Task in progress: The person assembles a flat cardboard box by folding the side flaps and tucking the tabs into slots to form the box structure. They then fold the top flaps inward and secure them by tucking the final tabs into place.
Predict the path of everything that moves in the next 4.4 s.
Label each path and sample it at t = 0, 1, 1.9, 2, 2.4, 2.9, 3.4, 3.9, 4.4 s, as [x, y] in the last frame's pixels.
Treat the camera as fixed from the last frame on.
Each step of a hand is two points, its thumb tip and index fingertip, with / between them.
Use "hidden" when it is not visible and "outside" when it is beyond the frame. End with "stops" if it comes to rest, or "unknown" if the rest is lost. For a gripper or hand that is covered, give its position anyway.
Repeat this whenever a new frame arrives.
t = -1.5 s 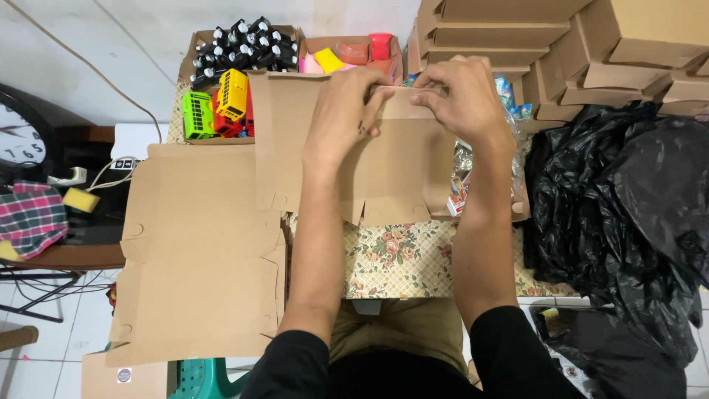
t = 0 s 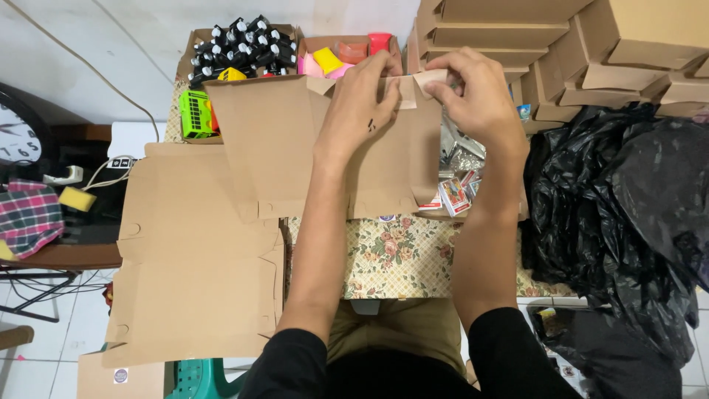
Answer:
brown cardboard box blank with folding flaps: [330, 150] [331, 125] [370, 57] [378, 53] [446, 111] [405, 149] [392, 129] [385, 134] [401, 142]
left hand: [394, 86]/[391, 79] [385, 36]/[381, 29] [206, 80]/[146, 31] [188, 75]/outside [260, 63]/[300, 9] [337, 80]/[335, 62] [320, 66]/[315, 55] [273, 67]/[264, 57] [311, 100]/[303, 89]
right hand: [434, 91]/[429, 69] [431, 118]/[444, 98] [467, 33]/outside [516, 25]/outside [563, 61]/[573, 39] [393, 87]/[402, 55] [414, 46]/[434, 11] [462, 47]/[470, 18] [462, 67]/[456, 62]

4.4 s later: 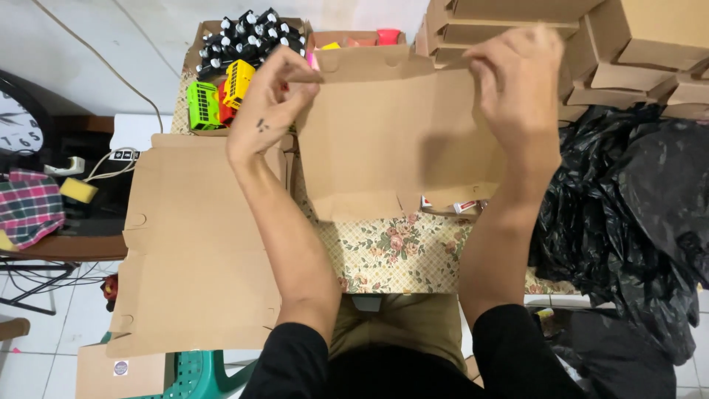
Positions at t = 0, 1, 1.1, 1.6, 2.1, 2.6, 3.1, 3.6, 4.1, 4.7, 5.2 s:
brown cardboard box blank with folding flaps: [408, 135] [422, 147] [421, 148] [426, 151] [413, 145] [403, 147] [401, 145] [396, 145] [389, 148] [375, 151] [361, 147]
left hand: [318, 90]/[310, 78] [347, 87]/[352, 80] [354, 82]/[358, 77] [366, 92]/[362, 85] [365, 87]/[359, 76] [376, 73]/[377, 63] [355, 99]/[359, 90] [370, 95]/[373, 85] [381, 100]/[385, 92] [374, 96]/[375, 90] [378, 91]/[378, 89]
right hand: [472, 61]/[465, 55] [377, 114]/[395, 96] [387, 89]/[392, 92] [381, 95]/[387, 87] [388, 90]/[392, 74] [390, 94]/[391, 93] [405, 92]/[410, 84] [411, 76]/[407, 86] [404, 97]/[409, 88] [401, 95]/[396, 66] [421, 88]/[416, 80]

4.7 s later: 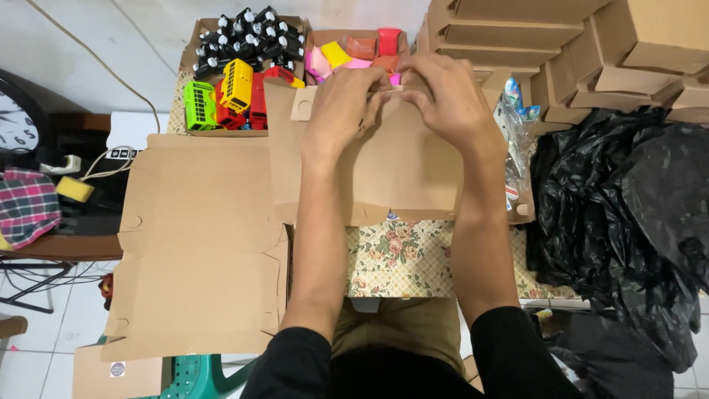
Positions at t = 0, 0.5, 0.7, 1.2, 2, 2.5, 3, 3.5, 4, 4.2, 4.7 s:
brown cardboard box blank with folding flaps: [380, 153] [366, 149] [369, 152] [353, 159] [337, 160] [331, 157] [331, 155] [334, 141] [379, 96] [391, 99] [403, 131]
left hand: [380, 97]/[381, 92] [384, 93]/[384, 91] [384, 101]/[391, 89] [379, 102]/[380, 96] [395, 94]/[388, 94] [395, 91]/[391, 83] [404, 90]/[403, 76] [374, 78]/[386, 38] [339, 44]/outside [317, 26]/outside [308, 64]/[313, 23]
right hand: [407, 97]/[403, 68] [427, 90]/[423, 83] [424, 94]/[421, 90] [420, 95]/[419, 93] [412, 98]/[411, 74] [419, 105]/[437, 88] [434, 82]/[433, 79] [421, 106]/[434, 70] [470, 47]/[472, 19] [492, 40]/outside [488, 47]/[495, 7]

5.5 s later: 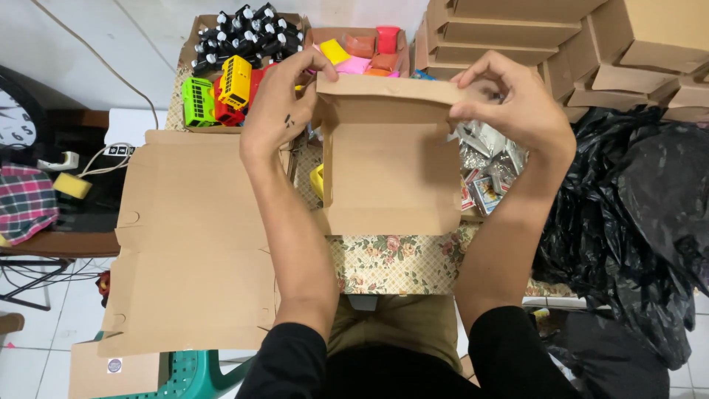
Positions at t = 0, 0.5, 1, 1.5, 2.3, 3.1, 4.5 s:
brown cardboard box blank with folding flaps: [392, 150] [392, 150] [388, 149] [376, 149] [380, 147] stops
left hand: [313, 89]/[327, 81] [334, 91]/[331, 73] [423, 73]/[436, 42] [471, 77]/[445, 70] [445, 67]/[442, 57] [448, 75]/[449, 63] [448, 76]/[450, 66]
right hand: [453, 117]/[466, 88] [453, 90]/[459, 66] [462, 79]/[469, 63] [461, 85]/[458, 71] [466, 66]/[463, 68] [465, 67]/[466, 66] [456, 71]/[458, 68]

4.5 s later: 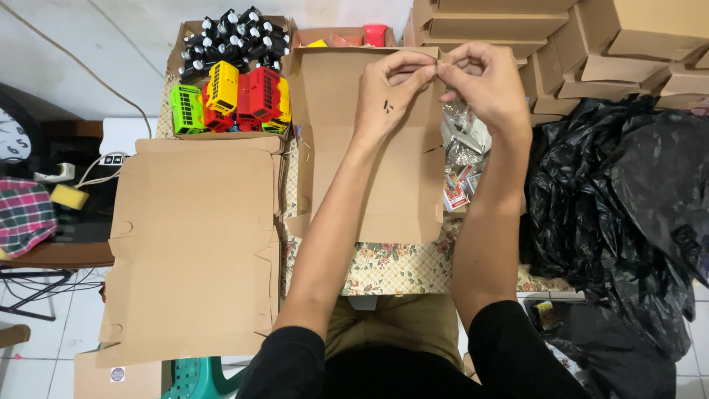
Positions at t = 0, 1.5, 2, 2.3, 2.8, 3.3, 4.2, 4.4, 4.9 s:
brown cardboard box blank with folding flaps: [368, 142] [377, 139] [379, 139] [380, 138] [378, 134] [380, 137] [390, 134] [416, 138] [405, 138]
left hand: [432, 75]/[434, 65] [440, 71]/[442, 59] [444, 72]/[439, 61] [448, 75]/[448, 62] [459, 84]/[456, 69] [456, 83]/[447, 80] [465, 88]/[463, 73] [415, 43]/[419, 26] [336, 61]/[348, 25]
right hand: [440, 69]/[442, 66] [453, 70]/[456, 68] [457, 71]/[460, 67] [461, 67]/[461, 66] [468, 63]/[467, 47] [465, 62]/[463, 55] [471, 56]/[456, 46] [498, 48]/[476, 44] [479, 60]/[476, 32]

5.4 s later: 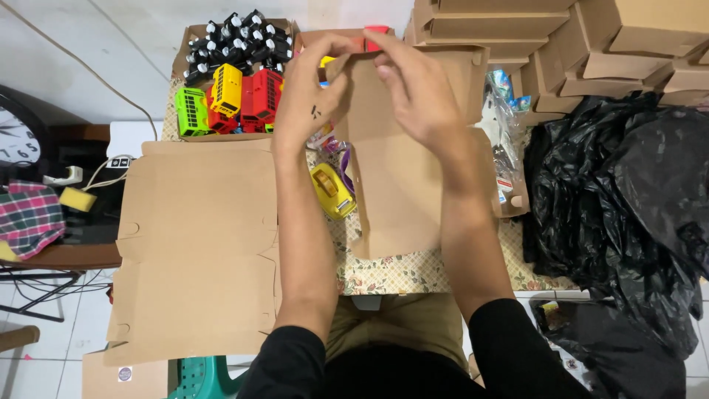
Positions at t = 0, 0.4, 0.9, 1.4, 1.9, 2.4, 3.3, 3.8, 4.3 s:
brown cardboard box blank with folding flaps: [419, 144] [428, 139] [428, 139] [432, 137] stops
left hand: [344, 76]/[357, 50] [364, 81]/[360, 37] [365, 69]/[361, 39] [376, 51]/[372, 34] [378, 52]/[372, 43] [377, 52]/[368, 39] [382, 54]/[377, 43] [373, 62]/[374, 51] [372, 62]/[374, 32]
right hand: [387, 72]/[373, 32] [376, 49]/[389, 39] [386, 59]/[386, 39] [390, 55]/[391, 33] [393, 58]/[395, 34] [392, 56]/[400, 24] [389, 57]/[397, 32] [384, 62]/[388, 39] [380, 64]/[385, 38]

